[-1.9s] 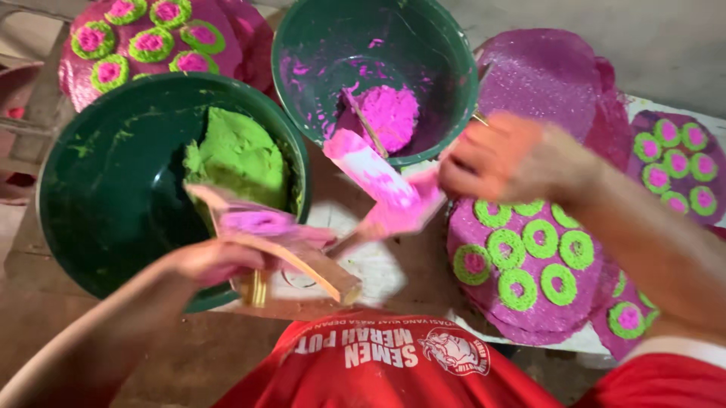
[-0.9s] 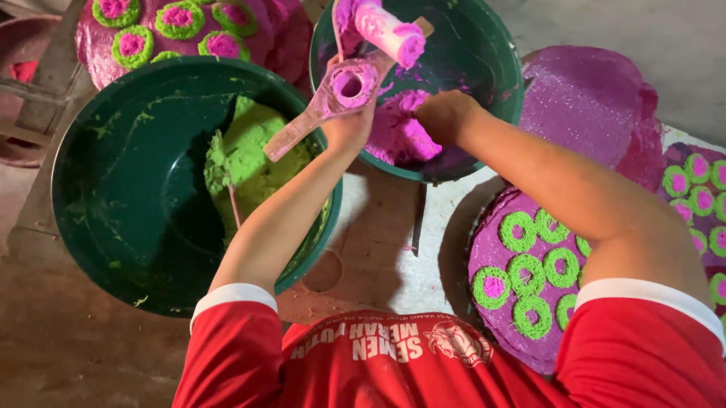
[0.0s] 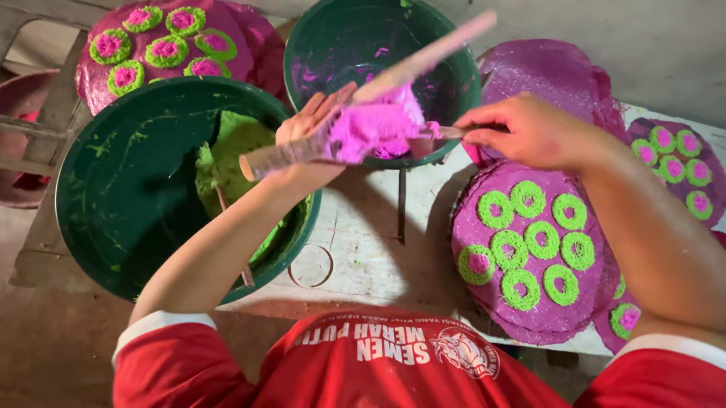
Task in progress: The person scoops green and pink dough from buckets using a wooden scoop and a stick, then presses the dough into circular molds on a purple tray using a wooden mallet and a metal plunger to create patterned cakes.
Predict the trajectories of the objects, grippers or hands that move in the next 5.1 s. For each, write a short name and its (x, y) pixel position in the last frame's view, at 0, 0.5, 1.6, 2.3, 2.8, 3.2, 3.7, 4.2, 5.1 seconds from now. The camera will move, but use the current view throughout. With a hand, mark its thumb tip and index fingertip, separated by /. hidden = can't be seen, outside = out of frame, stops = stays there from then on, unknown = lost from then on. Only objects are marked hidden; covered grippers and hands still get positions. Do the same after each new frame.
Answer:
wooden press mold with brass cylinder: (331, 144) (299, 148) (270, 164) (275, 157) (266, 122) (294, 92) (271, 78) (433, 234) (507, 280)
wooden plunger with white peg: (403, 74) (371, 94) (340, 100) (364, 79) (316, 48) (338, 20) (296, 3) (533, 188) (570, 280)
wooden spatula with pink dough: (437, 133) (415, 156) (395, 167) (378, 142) (382, 115) (362, 154) (396, 137) (489, 158) (489, 158)
left hand: (356, 138)/(355, 94) (348, 149)/(345, 122) (322, 162)/(317, 130) (314, 145)/(305, 90) (309, 116)/(292, 79) (323, 95)/(298, 35) (307, 82)/(273, 49) (417, 252)/(443, 235) (532, 317)/(540, 284)
right hand: (470, 138)/(457, 138) (474, 172)/(461, 162) (445, 177)/(426, 156) (437, 156)/(425, 140) (427, 152)/(418, 128) (386, 180)/(380, 148) (406, 170)/(399, 144) (578, 209)/(569, 137) (589, 316)/(564, 274)

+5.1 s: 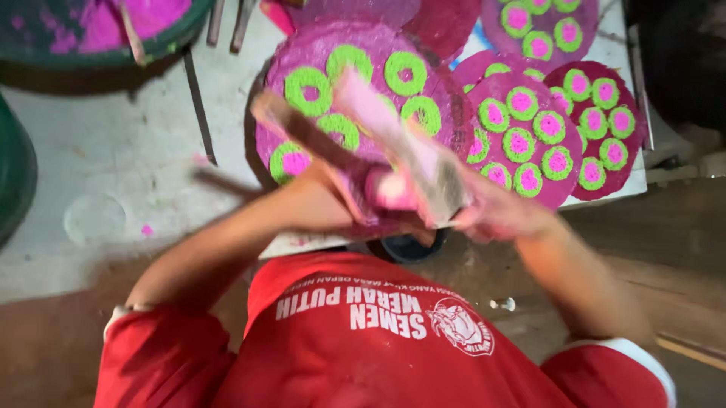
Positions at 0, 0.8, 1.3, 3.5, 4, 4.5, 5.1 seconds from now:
wooden press mold with brass cylinder: (354, 187) (360, 178) (351, 173) (316, 100) (352, 83) (360, 88) (382, 119)
wooden plunger with white peg: (422, 170) (412, 142) (391, 145) (366, 72) (390, 66) (405, 66) (415, 100)
left hand: (387, 224)/(397, 181) (283, 105)/(309, 76) (267, 89)/(288, 79) outside outside unknown
right hand: (442, 209)/(419, 163) (461, 156)/(431, 185) (430, 158)/(415, 197) (406, 96)/(370, 115) (425, 84)/(422, 117) (441, 78)/(411, 104) (449, 111)/(443, 148)

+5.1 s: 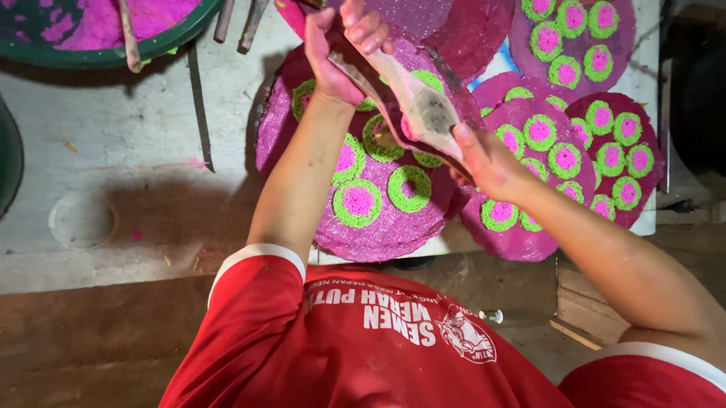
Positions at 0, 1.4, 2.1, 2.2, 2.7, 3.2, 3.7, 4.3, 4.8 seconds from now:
wooden press mold with brass cylinder: (395, 127) (421, 169) (430, 144) (433, 136) (432, 103) (430, 88) (468, 67) (428, 85) (444, 70)
wooden plunger with white peg: (429, 111) (453, 155) (463, 130) (464, 121) (461, 86) (462, 70) (499, 57) (453, 69) (474, 61)
left hand: (330, 12)/(347, 27) (379, 61)/(397, 80) (390, 42)/(397, 61) (389, 32)/(396, 55) outside/(386, 20) outside (400, 96)/(418, 66) outside/(402, 1) (400, 25)/(397, 49)
right hand: (462, 125)/(451, 159) (482, 165)/(467, 192) (494, 144)/(484, 172) (491, 138)/(482, 160) (490, 107)/(476, 117) (489, 92)/(484, 116) (520, 88)/(497, 107) (479, 87)/(473, 94) (489, 90)/(469, 103)

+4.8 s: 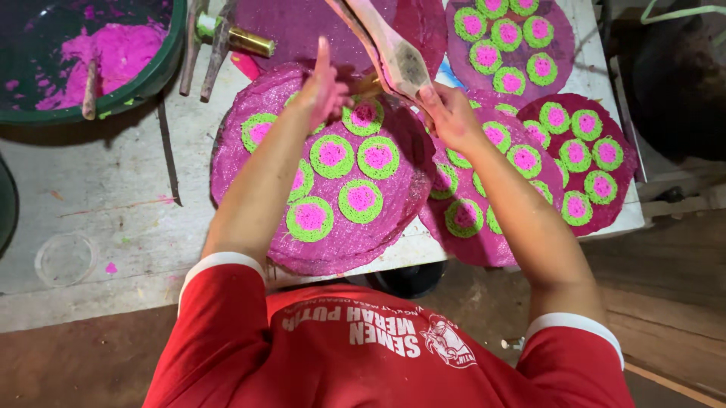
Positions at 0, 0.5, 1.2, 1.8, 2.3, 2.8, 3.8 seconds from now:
wooden press mold with brass cylinder: (380, 77) (401, 98) (396, 114) (451, 124) (502, 192) (397, 197) (188, 217)
wooden plunger with white peg: (406, 65) (425, 80) (422, 96) (479, 120) (527, 201) (422, 196) (172, 231)
left hand: (334, 43)/(342, 65) (376, 85)/(361, 56) (352, 35)/(367, 51) (377, 131)/(389, 117) (368, 148)/(389, 131) (215, 221)/(222, 185) (163, 263)/(162, 240)
right hand: (423, 89)/(414, 104) (450, 103)/(443, 132) (443, 120)/(435, 128) (482, 167)/(458, 173) (519, 242)/(486, 219) (409, 248)/(401, 236) (242, 282)/(255, 257)

